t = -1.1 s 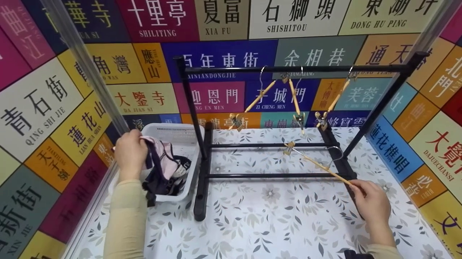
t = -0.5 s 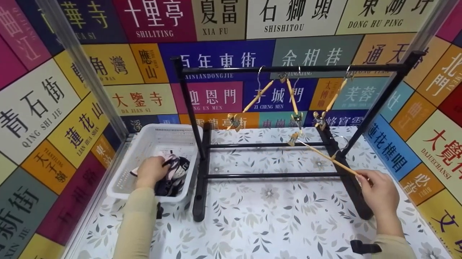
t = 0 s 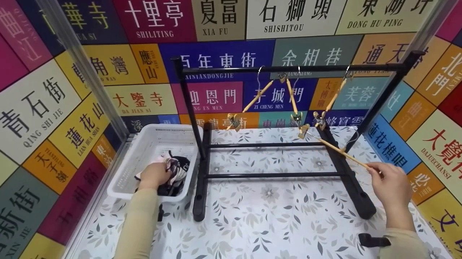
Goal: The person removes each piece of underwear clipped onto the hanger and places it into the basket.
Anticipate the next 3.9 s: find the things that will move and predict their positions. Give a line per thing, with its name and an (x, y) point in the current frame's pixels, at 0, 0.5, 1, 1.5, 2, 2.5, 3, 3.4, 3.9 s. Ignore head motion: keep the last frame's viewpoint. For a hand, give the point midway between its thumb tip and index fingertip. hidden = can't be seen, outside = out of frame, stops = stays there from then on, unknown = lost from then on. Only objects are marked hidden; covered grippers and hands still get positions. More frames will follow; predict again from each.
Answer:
pink underwear with black trim: (172, 171) (174, 172) (157, 170) stops
wooden clip hanger: (341, 152) (355, 142) (368, 131) (381, 119) (393, 109) (399, 95) (392, 92) (384, 95) (385, 95)
left hand: (174, 169) (178, 158) (190, 160) (205, 166) (215, 170) (229, 177) (239, 182) (243, 183) (242, 180)
right hand: (371, 162) (387, 153) (402, 144) (416, 133) (429, 121) (434, 108) (426, 105) (413, 108) (410, 109)

